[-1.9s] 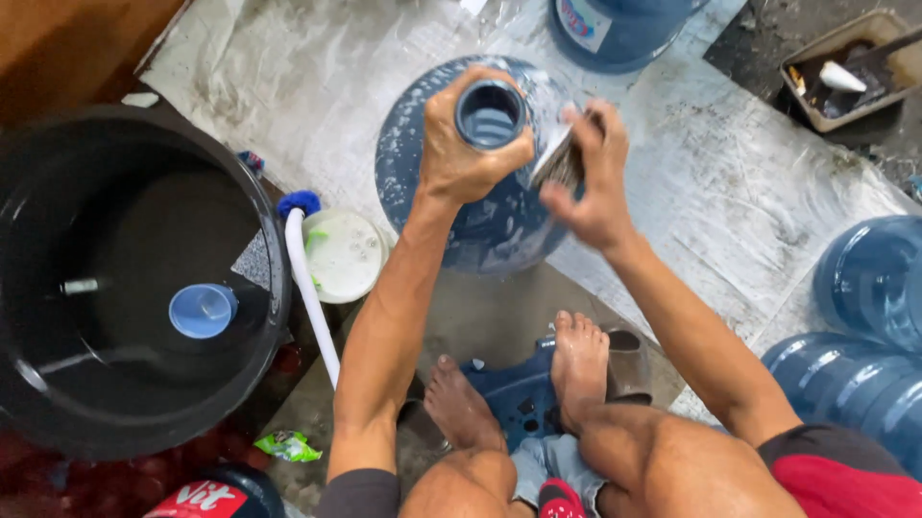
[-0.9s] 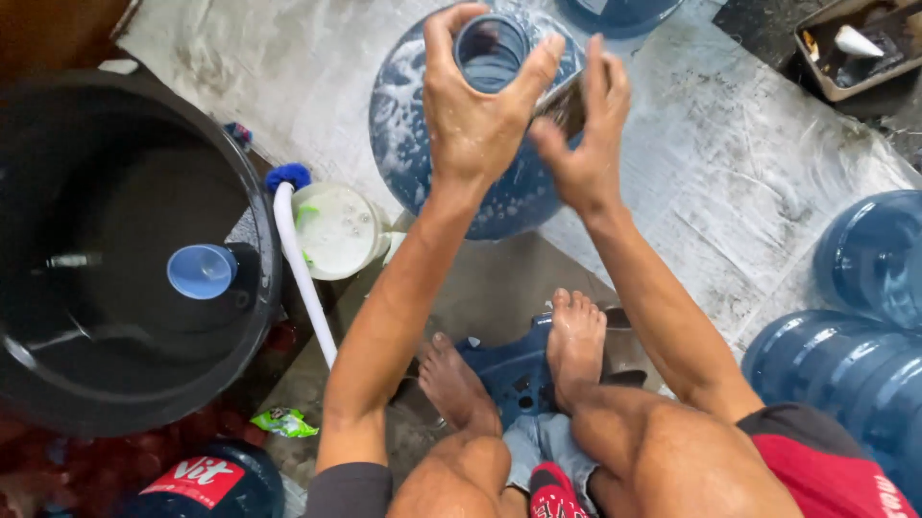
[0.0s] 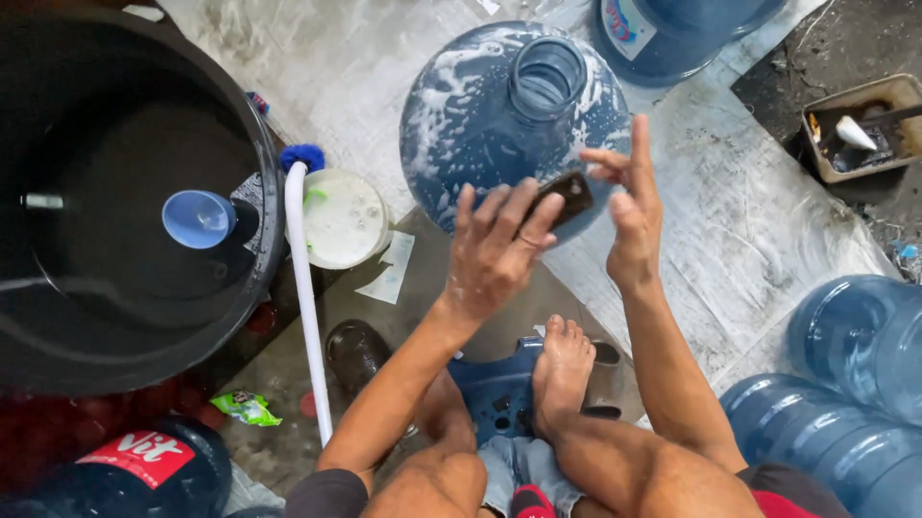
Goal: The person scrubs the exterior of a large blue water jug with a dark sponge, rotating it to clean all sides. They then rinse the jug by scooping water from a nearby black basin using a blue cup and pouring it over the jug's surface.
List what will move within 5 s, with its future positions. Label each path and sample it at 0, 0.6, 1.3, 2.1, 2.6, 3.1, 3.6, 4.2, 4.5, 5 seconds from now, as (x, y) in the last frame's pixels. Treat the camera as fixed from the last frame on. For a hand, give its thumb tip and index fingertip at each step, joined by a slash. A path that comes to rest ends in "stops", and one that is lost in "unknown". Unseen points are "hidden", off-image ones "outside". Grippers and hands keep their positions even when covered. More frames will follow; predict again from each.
large blue water jug with red Vit label: (511, 132) (528, 149) (569, 204) (562, 179) (568, 184) (559, 226) (563, 221) (560, 219) (559, 220) (569, 225)
dark scrubbing sponge: (559, 200) (315, 197) (345, 209) (547, 186) (468, 174) (459, 176) (448, 224) (463, 196) (426, 197) (458, 212)
left hand: (549, 234)/(552, 194) (325, 210)/(309, 197) (354, 214)/(343, 203) (547, 208)/(523, 166) (488, 180)/(451, 146) (478, 191)/(457, 149) (482, 249)/(413, 189) (484, 216)/(452, 175) (459, 212)/(421, 183) (491, 226)/(463, 187)
right hand: (615, 202)/(641, 121) (595, 88)/(622, 62) (754, 190)/(753, 188) (748, 205)/(742, 206) (748, 196)/(738, 196) (736, 231)/(740, 203) (753, 234)/(762, 214) (769, 260)/(752, 228) (764, 252)/(750, 219) (762, 233)/(777, 211)

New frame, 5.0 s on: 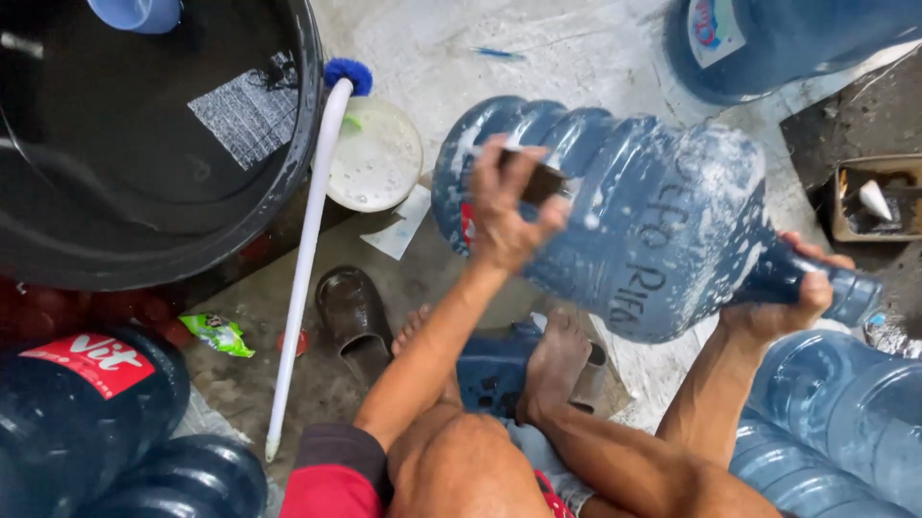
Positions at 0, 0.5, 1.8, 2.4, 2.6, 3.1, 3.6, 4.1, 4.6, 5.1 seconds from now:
large blue water jug with red Vit label: (615, 216) (611, 221) (614, 198) (617, 194) (614, 188) (609, 213) (600, 231) (623, 203) (627, 188) (631, 180)
dark scrubbing sponge: (530, 176) (557, 191) (377, 155) (631, 211) (493, 112) (552, 121) (605, 133) (471, 138) (622, 228) (467, 116)
left hand: (564, 200)/(541, 150) (569, 212)/(544, 160) (409, 157)/(367, 150) (634, 227)/(620, 163) (532, 136)/(503, 101) (576, 146)/(561, 113) (608, 127)/(599, 107) (530, 152)/(505, 119) (629, 237)/(608, 178) (504, 140)/(479, 113)
right hand: (820, 271)/(837, 252) (823, 261)/(826, 254) (805, 271)/(844, 255) (835, 248)/(834, 249) (820, 252)/(850, 244) (820, 266)/(856, 253) (810, 266)/(853, 244) (828, 258)/(840, 250) (839, 248)/(829, 244) (817, 284)/(825, 278)

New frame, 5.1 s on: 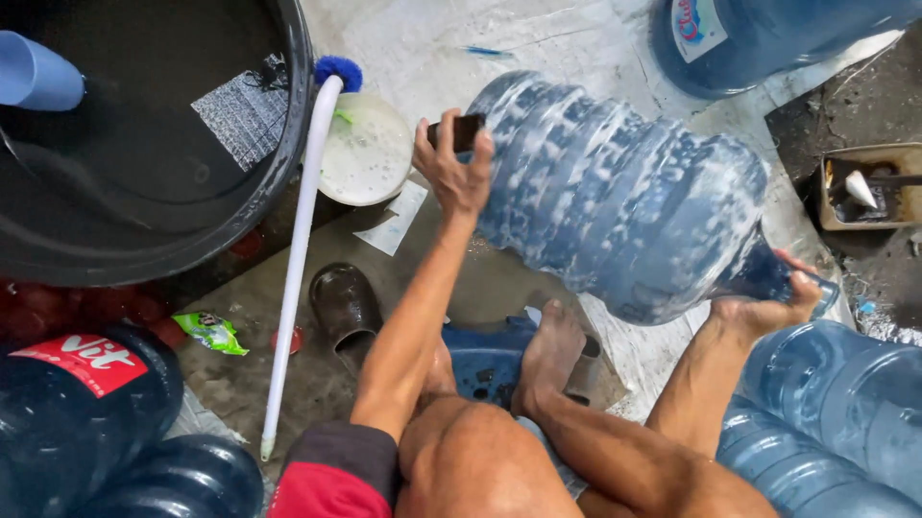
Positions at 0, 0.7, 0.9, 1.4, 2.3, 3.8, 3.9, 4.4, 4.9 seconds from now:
large blue water jug with red Vit label: (617, 196) (628, 212) (632, 204) (605, 242) (597, 253) (603, 243) (602, 243) (596, 252) (593, 249)
dark scrubbing sponge: (458, 134) (481, 177) (471, 138) (603, 211) (509, 158) (506, 166) (479, 164) (544, 157) (542, 211)
left hand: (493, 156)/(470, 132) (515, 173)/(455, 130) (504, 137)/(460, 106) (614, 199)/(589, 144) (540, 168)/(512, 142) (553, 192)/(535, 149) (522, 181)/(496, 145) (578, 183)/(563, 162) (559, 246)/(560, 193)
right hand: (797, 292)/(805, 286) (842, 297)/(848, 279) (829, 284)/(833, 284) (819, 303)/(832, 278) (799, 283)/(810, 272) (808, 280)/(834, 270) (806, 279)/(833, 270) (800, 295)/(830, 271) (798, 278)/(824, 255)

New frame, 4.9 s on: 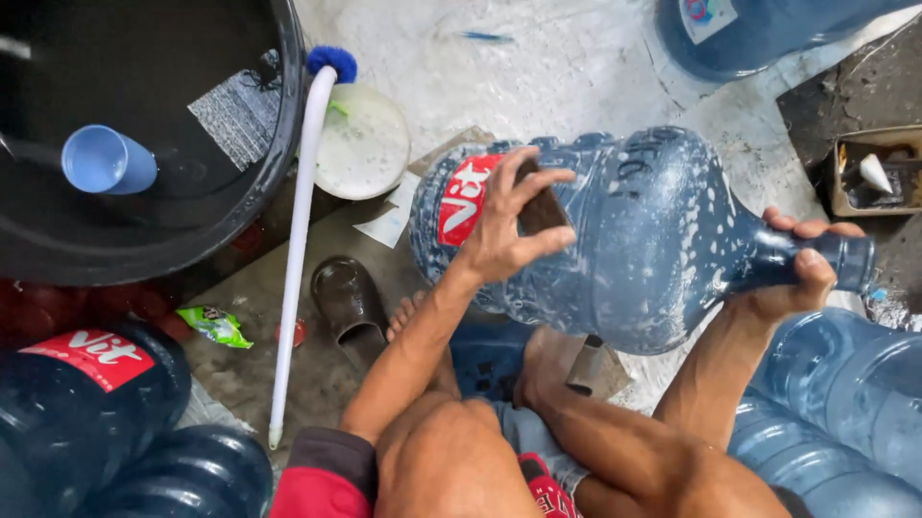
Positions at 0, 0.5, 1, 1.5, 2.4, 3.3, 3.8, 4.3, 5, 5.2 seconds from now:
large blue water jug with red Vit label: (594, 237) (594, 244) (592, 225) (589, 242) (581, 233) (587, 245) (623, 236) (611, 205) (612, 173) (611, 170)
dark scrubbing sponge: (539, 201) (451, 183) (447, 161) (530, 181) (596, 148) (476, 149) (462, 184) (463, 208) (363, 152) (407, 143)
left hand: (556, 238)/(558, 182) (459, 190)/(457, 158) (470, 182)/(460, 147) (529, 198)/(525, 148) (583, 176)/(587, 127) (494, 155)/(493, 140) (477, 191)/(461, 156) (485, 214)/(455, 167) (381, 171)/(368, 171) (420, 163)/(408, 127)
right hand: (807, 268)/(835, 243) (804, 264)/(834, 239) (800, 239)/(834, 211) (799, 245)/(833, 213) (792, 247)/(822, 217) (798, 255)/(826, 229) (815, 233)/(820, 218) (740, 218)/(774, 203) (571, 148)/(572, 120) (572, 150)/(564, 117)

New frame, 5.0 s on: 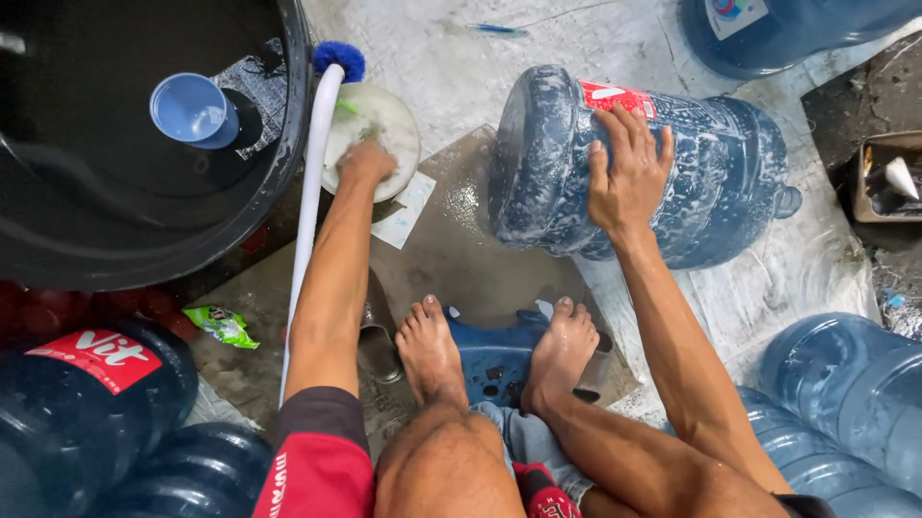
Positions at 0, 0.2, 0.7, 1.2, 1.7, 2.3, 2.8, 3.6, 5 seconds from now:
large blue water jug with red Vit label: (637, 170) (635, 166) (651, 191) (659, 187) (655, 182) (661, 175) (655, 155) (663, 147) (662, 149)
dark scrubbing sponge: (369, 140) (417, 135) (541, 146) (533, 207) (545, 80) (543, 139) (515, 82) (538, 130) (539, 218)
left hand: (388, 160)/(375, 158) (431, 157)/(418, 117) (564, 147)/(565, 84) (556, 198)/(541, 143) (562, 114)/(566, 62) (554, 156)/(571, 116) (528, 120)/(518, 69) (552, 161)/(546, 114) (541, 218)/(571, 189)
right hand: (594, 143)/(595, 111) (594, 143)/(587, 108) (590, 189)/(580, 149) (592, 190)/(579, 151) (584, 207)/(574, 170) (586, 219)/(567, 185) (585, 167)/(563, 126) (592, 105)/(565, 80) (599, 91)/(569, 74)

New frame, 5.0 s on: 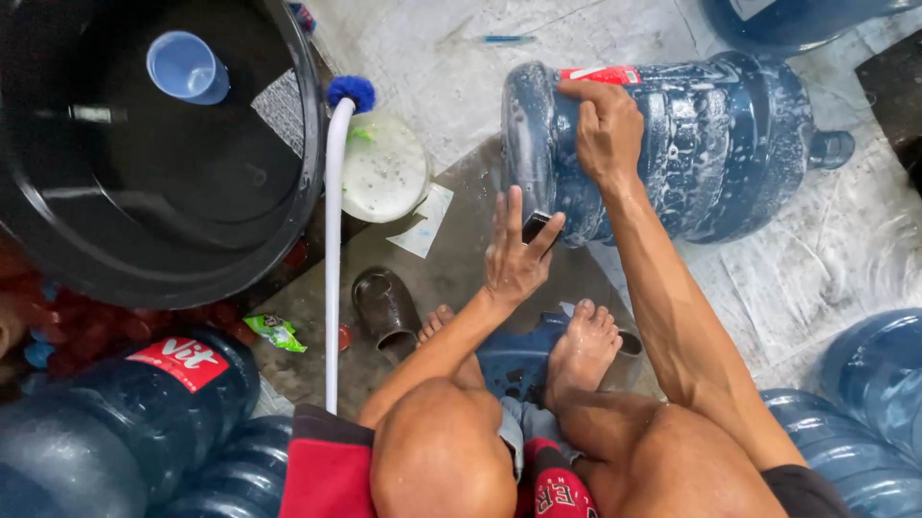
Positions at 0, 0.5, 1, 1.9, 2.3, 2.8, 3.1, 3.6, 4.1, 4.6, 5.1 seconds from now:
large blue water jug with red Vit label: (658, 151) (666, 153) (653, 184) (663, 171) (665, 160) (659, 159) (633, 173) (583, 229) (594, 221) (597, 231) (603, 227)
dark scrubbing sponge: (534, 229) (553, 188) (540, 142) (513, 221) (513, 181) (511, 193) (497, 200) (514, 152) (514, 186) (509, 176) (505, 258)
left hand: (541, 227)/(558, 201) (567, 207)/(565, 156) (550, 155)/(552, 93) (535, 221)/(515, 184) (537, 191)/(518, 148) (533, 200)/(512, 159) (511, 214)/(492, 183) (512, 174)/(510, 143) (513, 203)/(503, 174) (512, 195)/(503, 174) (511, 240)/(507, 234)
right hand: (588, 99)/(558, 85) (599, 133)/(565, 111) (584, 180)/(557, 161) (591, 137)/(564, 123) (592, 119)/(563, 108) (592, 124)/(562, 110) (586, 151)/(559, 128) (540, 235)/(543, 191) (542, 229)/(548, 185) stops

